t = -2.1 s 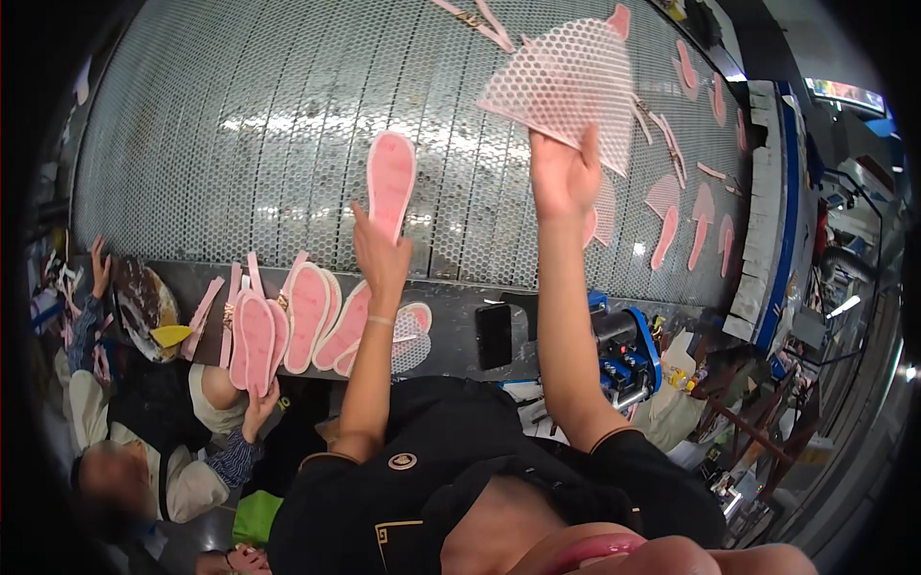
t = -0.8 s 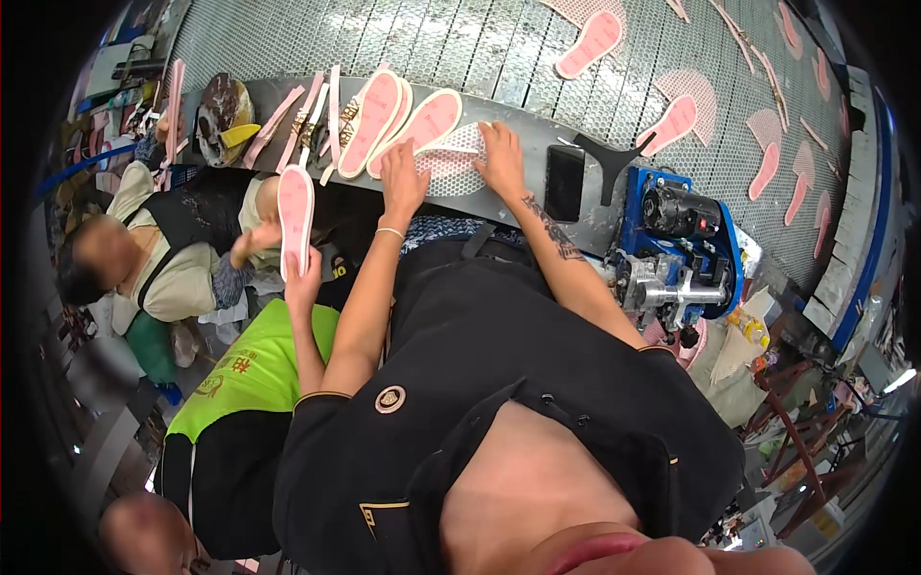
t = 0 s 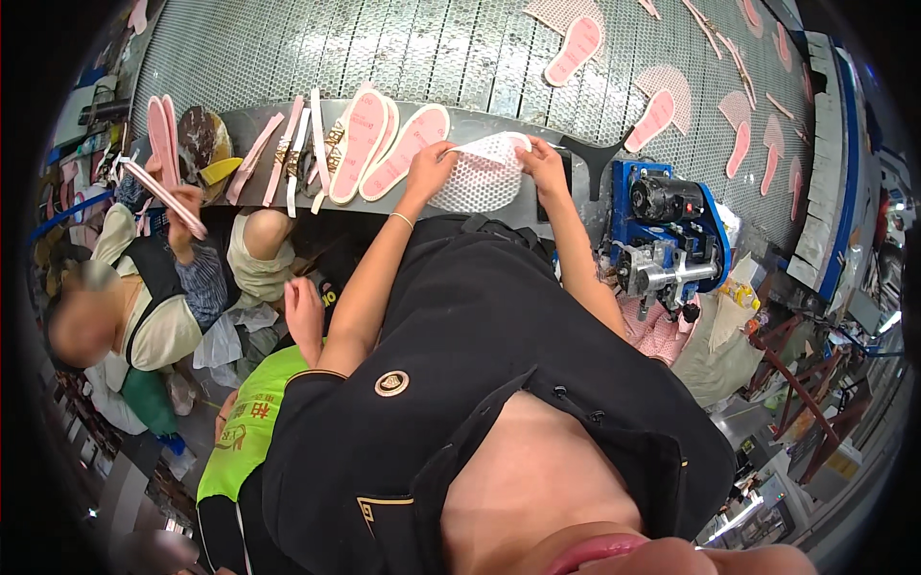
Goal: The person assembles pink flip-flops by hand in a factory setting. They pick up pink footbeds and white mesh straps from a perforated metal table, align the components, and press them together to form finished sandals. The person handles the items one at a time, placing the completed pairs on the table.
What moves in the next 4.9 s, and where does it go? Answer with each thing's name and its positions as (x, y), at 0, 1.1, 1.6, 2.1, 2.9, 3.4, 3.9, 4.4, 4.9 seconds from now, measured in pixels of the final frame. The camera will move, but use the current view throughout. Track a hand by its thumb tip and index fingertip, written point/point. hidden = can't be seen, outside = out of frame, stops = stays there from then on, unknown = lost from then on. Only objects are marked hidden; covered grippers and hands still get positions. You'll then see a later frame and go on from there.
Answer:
white mesh upper: (479, 174) (483, 160) (478, 167) (485, 150) (453, 123) (361, 157) stops
pink footbed: (486, 148) (558, 131) (561, 159) (491, 179) (464, 155) (382, 165) (390, 164) stops
pink mesh upper: hidden hidden hidden hidden hidden hidden hidden (687, 369) (593, 340)
left hand: (453, 155)/(454, 153) (455, 162)/(456, 161) (444, 173)/(438, 151) (478, 173)/(473, 153) (466, 163)/(440, 128) (369, 186)/(335, 162) (463, 237)/(469, 204) (575, 326)/(592, 318) (612, 336)/(611, 327)
right hand: (517, 150)/(518, 139) (626, 84)/(618, 76) (632, 123)/(627, 114) (496, 179)/(519, 154) (493, 204)/(499, 184) (635, 320)/(657, 326) (705, 342)/(713, 338) (692, 386)/(691, 382) (624, 342)/(622, 335)

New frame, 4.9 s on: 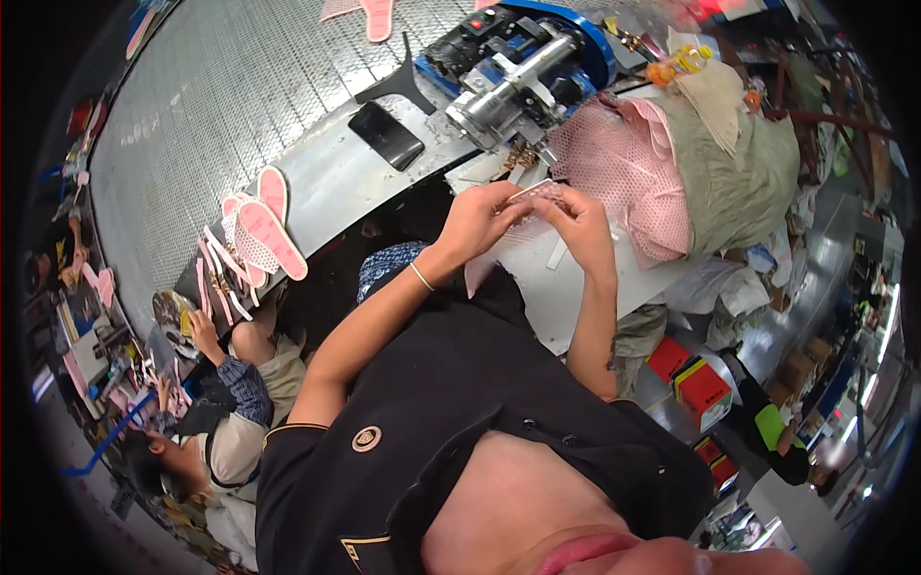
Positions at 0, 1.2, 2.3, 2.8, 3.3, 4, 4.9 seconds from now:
pink mesh upper: (507, 230) (443, 166) (308, 193) (177, 169) (145, 172) (308, 121) (330, 152)
left hand: (527, 208)/(522, 201) (431, 165)/(432, 166) (317, 220)/(322, 209) (222, 203)/(179, 184) (175, 202)/(145, 185) (245, 249)/(234, 235) (349, 347)/(346, 333)
right hand: (541, 202)/(538, 198) (483, 155)/(485, 167) (307, 206)/(299, 178) (198, 172)/(199, 162) (163, 166)/(168, 158) (341, 112)/(326, 118) (458, 253)/(458, 257)

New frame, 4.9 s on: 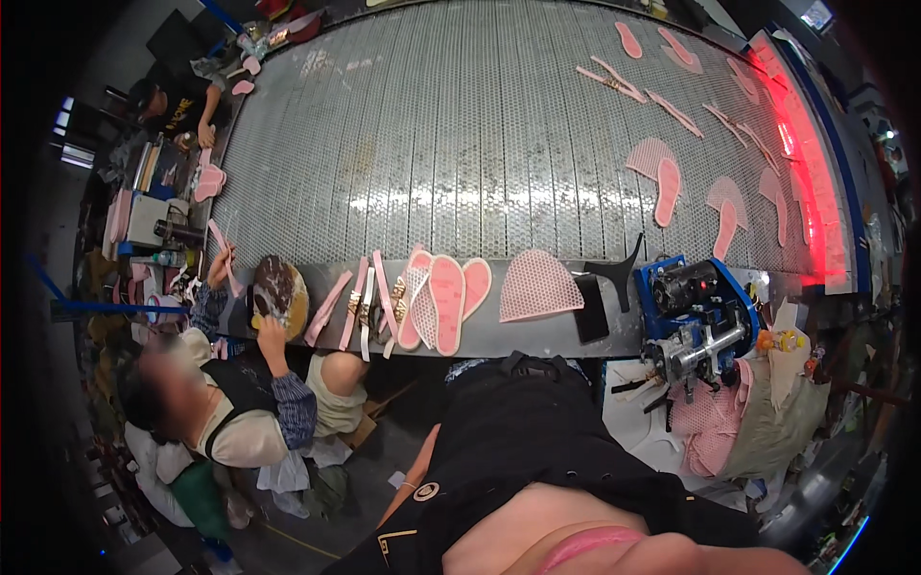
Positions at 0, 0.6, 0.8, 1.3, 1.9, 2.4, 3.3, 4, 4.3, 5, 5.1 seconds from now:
pink mesh upper: (538, 287) (538, 287) (538, 287) (538, 287) (538, 287) (538, 287) (535, 285) (469, 279) (451, 277) (438, 287) (438, 284)
left hand: (453, 441)/(455, 428) (457, 463)/(465, 450) (444, 478)/(454, 466) (420, 438)/(417, 444) (425, 464)/(422, 470) (404, 500)/(417, 498) (426, 361)/(429, 350) (498, 301)/(503, 289) (462, 285)/(473, 277) (448, 293)/(457, 285) (446, 292)/(457, 283)
right hand: (601, 428)/(596, 429) (631, 444)/(626, 446) (638, 445)/(634, 447) (608, 426)/(603, 428) (602, 451)/(591, 451) (629, 488)/(608, 490) (550, 308)/(535, 287) (506, 307)/(490, 284) (508, 296)/(501, 264) (533, 330)/(531, 293) (533, 330)/(530, 292)

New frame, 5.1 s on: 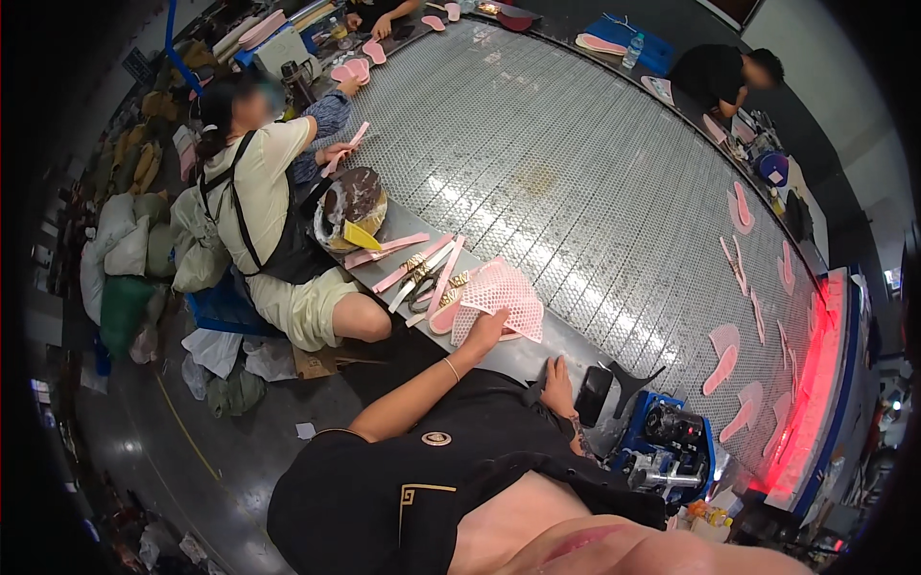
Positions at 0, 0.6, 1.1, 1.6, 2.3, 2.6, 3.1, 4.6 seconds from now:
pink mesh upper: (504, 299) (541, 302) (550, 314) (571, 335) (589, 339) (565, 361) (643, 342) (695, 285)
pink footbed: hidden hidden hidden hidden (518, 172) (518, 172) (633, 240) (720, 335)
left hand: (505, 310)/(516, 309) (541, 313)/(550, 313) (548, 327)/(554, 330) (561, 339)/(568, 339) (520, 216)/(524, 208) (510, 252)/(510, 235) (579, 276)/(577, 243) (679, 297)/(672, 287)
right hand: (532, 388)/(552, 357) (526, 392)/(549, 356) (527, 384)/(547, 354) (594, 356)/(587, 345) (594, 359)/(597, 354) (576, 376)/(578, 375) (641, 365)/(640, 364) (695, 344)/(713, 349)

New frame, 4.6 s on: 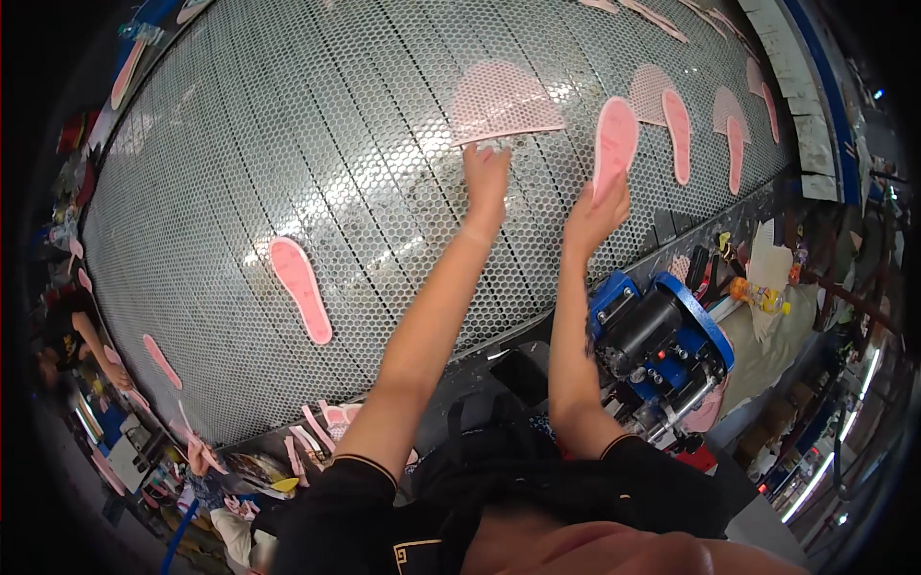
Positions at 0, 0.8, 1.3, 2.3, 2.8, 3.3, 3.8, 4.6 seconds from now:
pink mesh upper: (504, 105) (585, 103) stops
pink footbed: (613, 151) (564, 134) stops
pink footbed: (299, 289) (355, 210) (444, 217) stops
pink mesh upper: hidden hidden hidden (668, 390) (674, 387) (705, 454) (620, 478) (606, 456)
left hand: (500, 149)/(478, 136) (398, 225)/(347, 218) (408, 282)/(363, 261) (466, 415)/(464, 388) (465, 410)/(460, 385) (556, 453)/(562, 434) (612, 464)/(612, 457) (611, 426)/(610, 418)
right hand: (585, 183)/(619, 167) (517, 376)/(520, 352) (636, 412)/(660, 411) (654, 408)/(657, 404) (643, 405)/(648, 402) (694, 460)/(706, 451) (637, 476)/(637, 463) (633, 448)/(632, 436)

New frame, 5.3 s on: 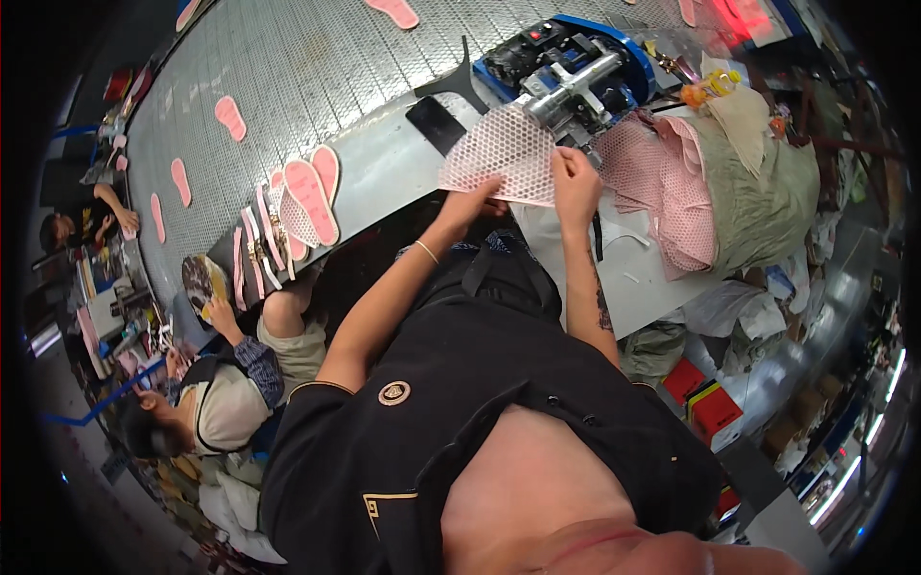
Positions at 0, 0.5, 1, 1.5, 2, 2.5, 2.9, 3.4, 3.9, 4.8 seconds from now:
pink footbed: (393, 10) (393, 10) (393, 10) outside (416, 13) (434, 54) outside (439, 7) stops
pink mesh upper: (504, 155) (451, 131) (352, 136) (325, 114) (343, 146) outside outside stops
left hand: (497, 176)/(504, 185) (447, 148)/(470, 154) (343, 145)/(356, 141) (314, 127)/(322, 124) (330, 153)/(335, 151) (335, 17)/outside (394, 64)/(379, 38) (346, 136)/(334, 109) (385, 156)/(384, 119) (479, 175)/(488, 152)
right hand: (556, 153)/(558, 153) (510, 142)/(511, 141) (402, 92)/(404, 87) (411, 14)/outside (430, 24)/(442, 6) (426, 78)/(464, 58) (428, 15)/outside (384, 116)/(387, 103) (567, 241)/(568, 240) (686, 245)/(681, 255)

